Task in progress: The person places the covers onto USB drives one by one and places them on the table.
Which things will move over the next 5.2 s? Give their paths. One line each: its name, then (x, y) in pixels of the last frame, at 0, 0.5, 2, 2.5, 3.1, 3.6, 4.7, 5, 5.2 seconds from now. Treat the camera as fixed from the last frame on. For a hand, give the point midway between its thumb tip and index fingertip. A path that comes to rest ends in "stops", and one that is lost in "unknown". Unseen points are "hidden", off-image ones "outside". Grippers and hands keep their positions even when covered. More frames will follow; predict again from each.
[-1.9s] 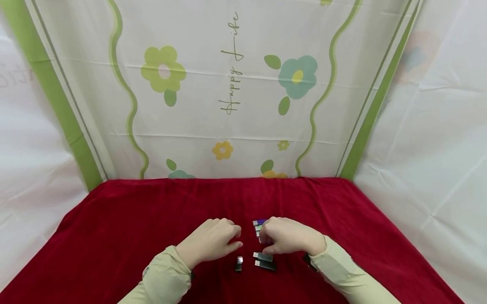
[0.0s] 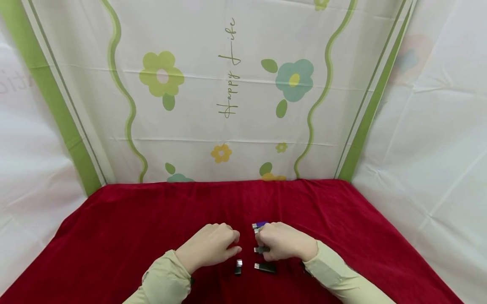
gray USB drive: (263, 250) (265, 238) (265, 236) (265, 236) (263, 237) (259, 236) stops
clear USB cap: (239, 263) (239, 263) (239, 262) (241, 259) (242, 235) (243, 236) stops
left hand: (235, 253) (230, 260) (236, 267) (236, 260) (237, 240) stops
right hand: (268, 255) (272, 243) (271, 240) (270, 240) (268, 241) (261, 241) stops

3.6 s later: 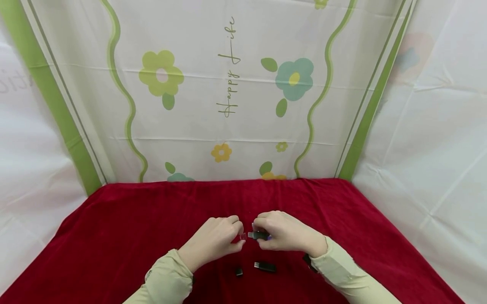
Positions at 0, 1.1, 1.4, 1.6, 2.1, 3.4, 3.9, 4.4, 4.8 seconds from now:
gray USB drive: (259, 236) (257, 237) (256, 236) (256, 236) (256, 233) (255, 229) (255, 228) (252, 227) (250, 228)
right hand: (261, 240) (261, 244) (261, 242) (259, 242) (257, 239) (255, 234) (255, 233) stops

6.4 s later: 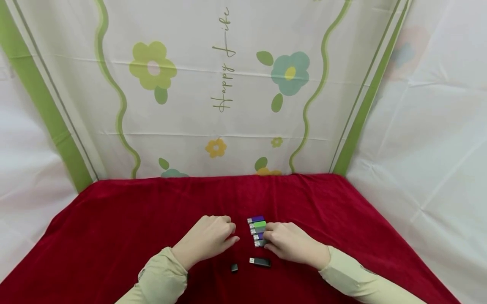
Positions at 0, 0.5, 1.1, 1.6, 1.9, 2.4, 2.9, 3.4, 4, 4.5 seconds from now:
black USB drive: (260, 263) (260, 263) (258, 263) (257, 258) (259, 239) (262, 226) (263, 223) stops
black USB cap: (234, 268) (234, 268) (234, 268) (234, 268) (234, 268) (234, 268) (235, 267) (236, 266) (236, 268) (232, 252)
left hand: (231, 241) (232, 242) (231, 243) (230, 241) (229, 239) (233, 248) (236, 266) (235, 276) (232, 274) (232, 259)
right hand: (267, 249) (265, 268) (264, 268) (264, 261) (264, 244) (265, 232) (266, 230) stops

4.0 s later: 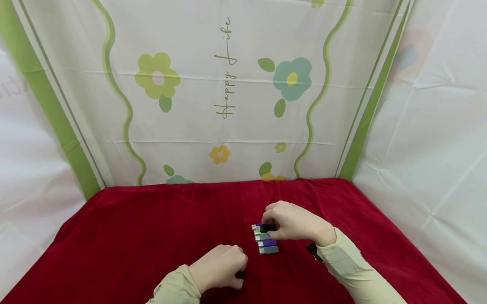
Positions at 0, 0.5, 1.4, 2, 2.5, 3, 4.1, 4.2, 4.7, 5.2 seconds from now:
black USB cap: (240, 274) (235, 258) (237, 224) (240, 226) (242, 227) stops
left hand: (235, 280) (235, 265) (238, 230) (242, 232) stops
right hand: (268, 234) (268, 232) (264, 232) (261, 232) (261, 233) (259, 233) stops

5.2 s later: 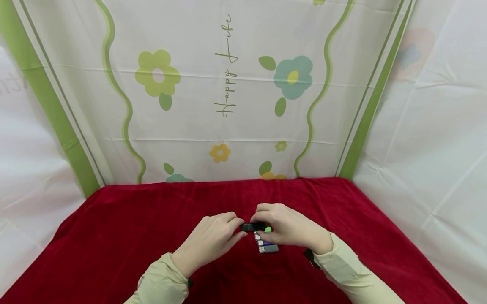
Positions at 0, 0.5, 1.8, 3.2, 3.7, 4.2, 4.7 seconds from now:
black USB drive: (257, 226) (257, 226) (255, 229) (260, 228) (267, 233) (271, 246) (271, 253)
black USB cap: (246, 227) (246, 227) (245, 229) (249, 230) (258, 235) (263, 248) (263, 255)
right hand: (256, 232) (256, 232) (254, 237) (260, 234) (268, 238) (273, 252) (273, 259)

